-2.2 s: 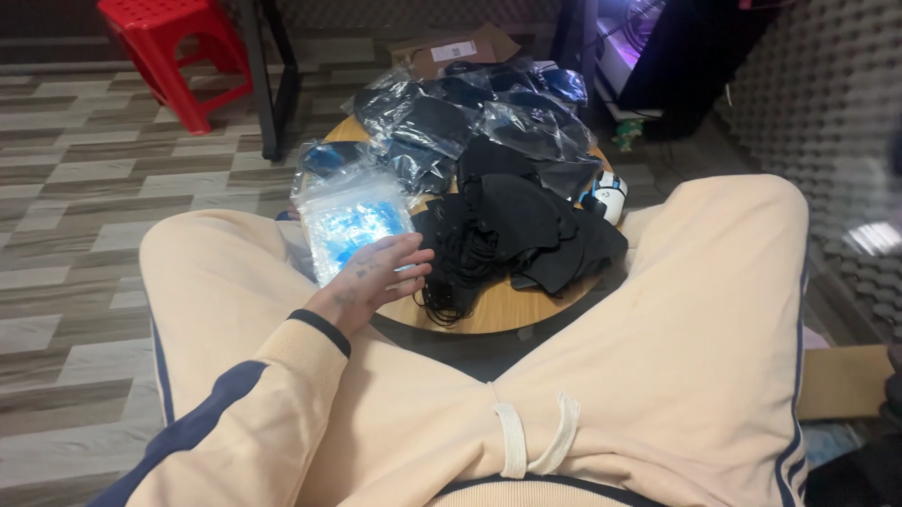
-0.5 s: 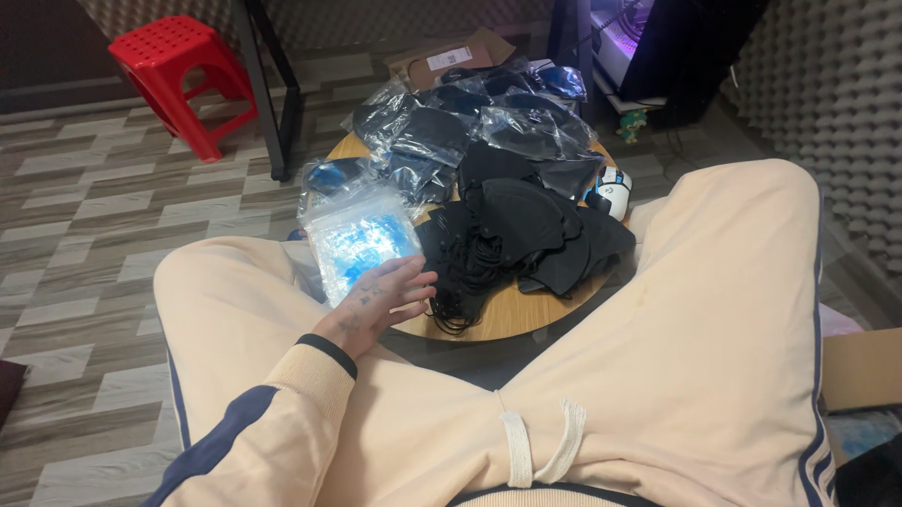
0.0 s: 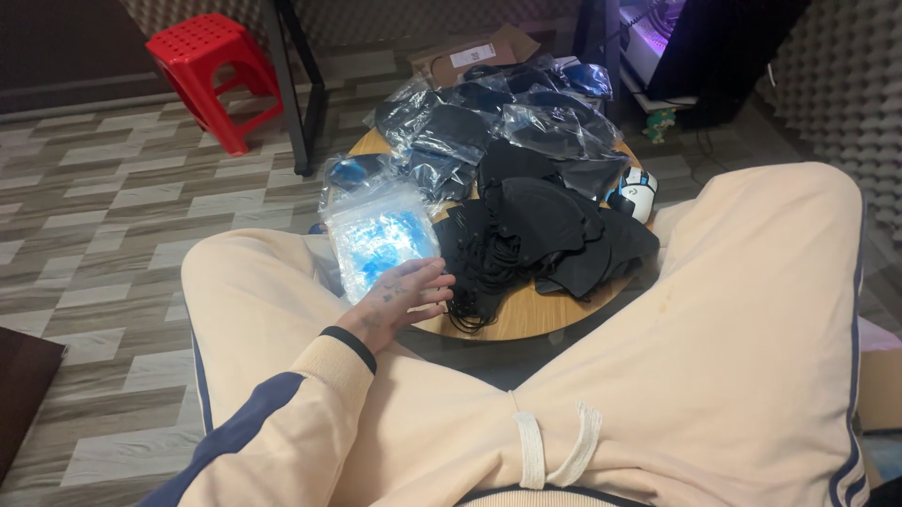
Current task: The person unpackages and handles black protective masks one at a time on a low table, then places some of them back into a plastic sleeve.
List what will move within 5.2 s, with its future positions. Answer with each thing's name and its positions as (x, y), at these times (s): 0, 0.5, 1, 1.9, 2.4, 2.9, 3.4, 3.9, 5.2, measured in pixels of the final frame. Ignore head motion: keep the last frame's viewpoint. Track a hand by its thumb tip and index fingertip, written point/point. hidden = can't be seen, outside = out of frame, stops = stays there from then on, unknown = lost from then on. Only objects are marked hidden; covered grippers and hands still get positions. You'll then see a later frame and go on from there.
black face mask: (543, 215) (543, 215) (543, 215) (533, 219) (502, 280) (461, 285) (464, 286) (466, 284) hidden
black face mask: hidden hidden hidden hidden (536, 210) (536, 210) (536, 210) (536, 210) (474, 280)
left hand: (445, 258)/(438, 264) (446, 262)/(445, 263) (455, 282)/(457, 278) (462, 287)/(465, 283) (478, 250)/(466, 255) (449, 266)/(441, 273) (445, 269)/(439, 276) (441, 270)/(432, 276) (465, 268)/(471, 264)

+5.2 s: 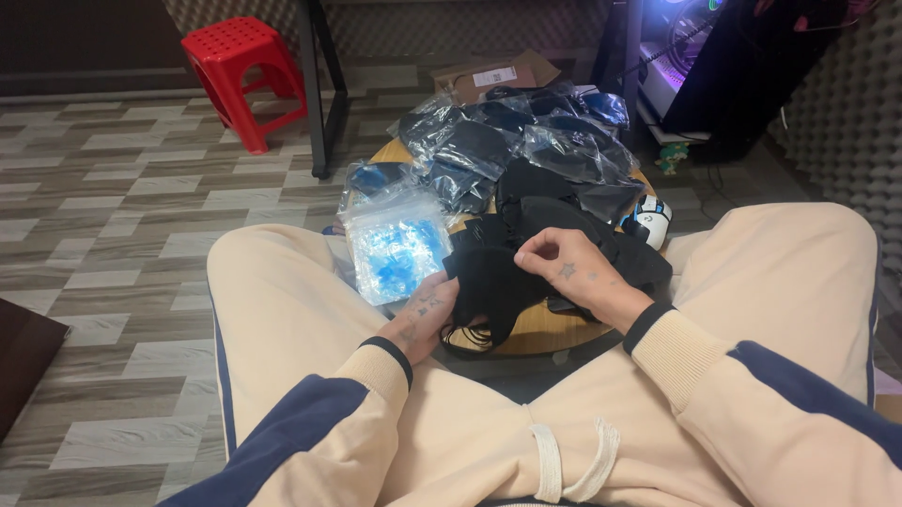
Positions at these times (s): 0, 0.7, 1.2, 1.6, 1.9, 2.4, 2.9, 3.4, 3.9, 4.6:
black face mask: (496, 286) (495, 283) (495, 283) (494, 285) (498, 290) (474, 287) (476, 287) (475, 285) hidden hidden
black face mask: (562, 215) (562, 215) (562, 215) (562, 215) (562, 215) (562, 215) (562, 215) (551, 243) (488, 282) (491, 286)
left hand: (486, 275)/(490, 272) (465, 237)/(475, 255) (450, 233)/(474, 232) (450, 230)/(482, 236) (492, 263)/(487, 273) (457, 265)/(445, 280) (458, 268)/(443, 282) (457, 264)/(445, 278) (458, 257)/(458, 267) (468, 241)/(470, 266)
right hand: (517, 262)/(519, 259) (518, 255)/(516, 260) (518, 255)/(508, 265) (519, 256)/(508, 267) (512, 254)/(503, 262) (550, 265)/(555, 238) (556, 285)/(558, 271) (572, 239)/(570, 222) (524, 257)/(517, 247) (517, 263)/(519, 253)

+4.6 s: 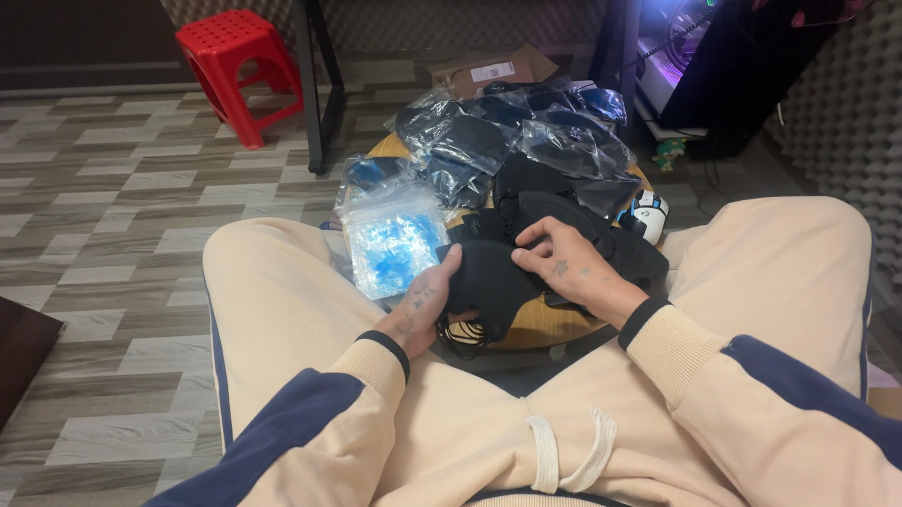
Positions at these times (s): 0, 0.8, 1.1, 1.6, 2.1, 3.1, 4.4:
black face mask: (489, 280) (487, 277) (492, 284) (475, 283) (475, 285) (464, 278) hidden
black face mask: (561, 210) (561, 210) (561, 210) (561, 210) (561, 210) (539, 237) (486, 280)
left hand: (465, 236)/(467, 261) (442, 221)/(476, 220) (483, 248)/(478, 262) (455, 258)/(441, 274) (456, 260)/(444, 274) (441, 254)/(431, 267) (456, 234)/(459, 263)
right hand: (515, 258)/(517, 248) (512, 254)/(505, 263) (511, 256)/(508, 263) (542, 264)/(546, 240) (548, 275)/(552, 258) (570, 220)/(564, 212) (512, 253)/(513, 253)

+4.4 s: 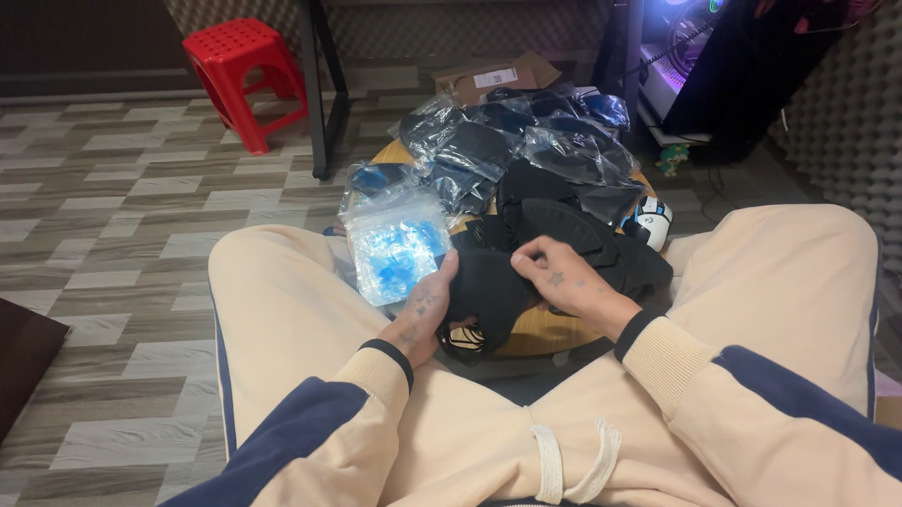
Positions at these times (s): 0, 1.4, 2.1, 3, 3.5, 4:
black face mask: (564, 223) (564, 223) (564, 223) (549, 239) (512, 290) (494, 285)
left hand: (461, 241)/(463, 271) (453, 258)/(447, 272) (458, 260)/(453, 272) (454, 262)/(445, 276) (443, 257)/(435, 271) (482, 252)/(478, 263)
right hand: (516, 260)/(518, 260) (548, 272)/(553, 248) (556, 276)/(553, 268) (580, 242)/(577, 232) (542, 262)/(530, 260) (520, 260)/(523, 258)

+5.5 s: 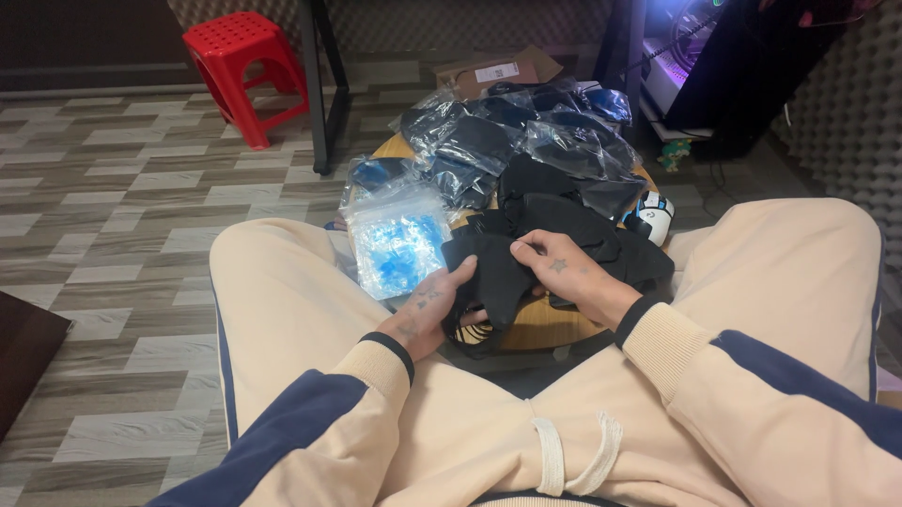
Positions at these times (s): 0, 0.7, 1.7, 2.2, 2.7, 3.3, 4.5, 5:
black face mask: (495, 279) (474, 279) (476, 281) (458, 272) hidden hidden hidden hidden
black face mask: (565, 217) (565, 217) (555, 233) (529, 260) (491, 272) (491, 273) (477, 276) (481, 276)
left hand: (477, 252)/(476, 266) (450, 262)/(444, 274) (453, 260)/(445, 272) (441, 254)/(438, 262) (480, 245)/(479, 255) (465, 234)/(466, 257) (449, 252)/(448, 267) (453, 253)/(449, 266)
right hand: (514, 248)/(512, 254) (556, 269)/(563, 238) (581, 231)/(581, 221) (551, 223)/(546, 223) (521, 249)/(525, 244) (514, 249)/(512, 258) (527, 249)/(529, 251) (556, 260)/(559, 244)

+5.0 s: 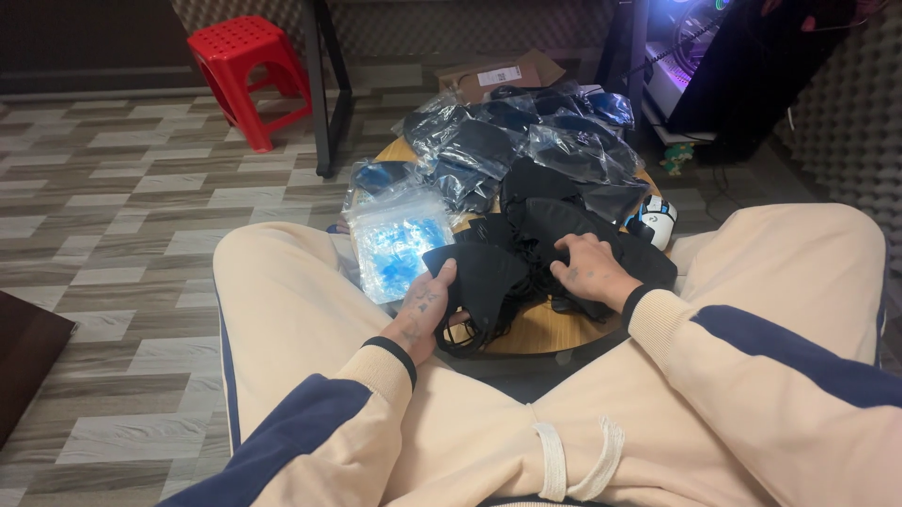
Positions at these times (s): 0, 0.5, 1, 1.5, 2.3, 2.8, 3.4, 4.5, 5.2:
black face mask: (565, 223) (565, 223) (565, 223) (556, 237) (491, 278) (494, 282) (490, 273) (481, 280) (481, 279)
left hand: (454, 256)/(450, 268) (456, 255)/(452, 267) (457, 255)/(455, 266) (454, 251)/(449, 263) (493, 280)/(476, 263) (463, 231)/(471, 263) (438, 225)/(474, 221) (449, 258)/(442, 270) (452, 254)/(440, 268)
right hand: (557, 263)/(560, 247) (557, 271)/(560, 242) (564, 277)/(568, 260) (585, 239)/(586, 227) (522, 254)/(519, 250) (523, 257)/(527, 251) (506, 246)/(501, 266) (559, 271)/(564, 243) (564, 265)/(573, 254)

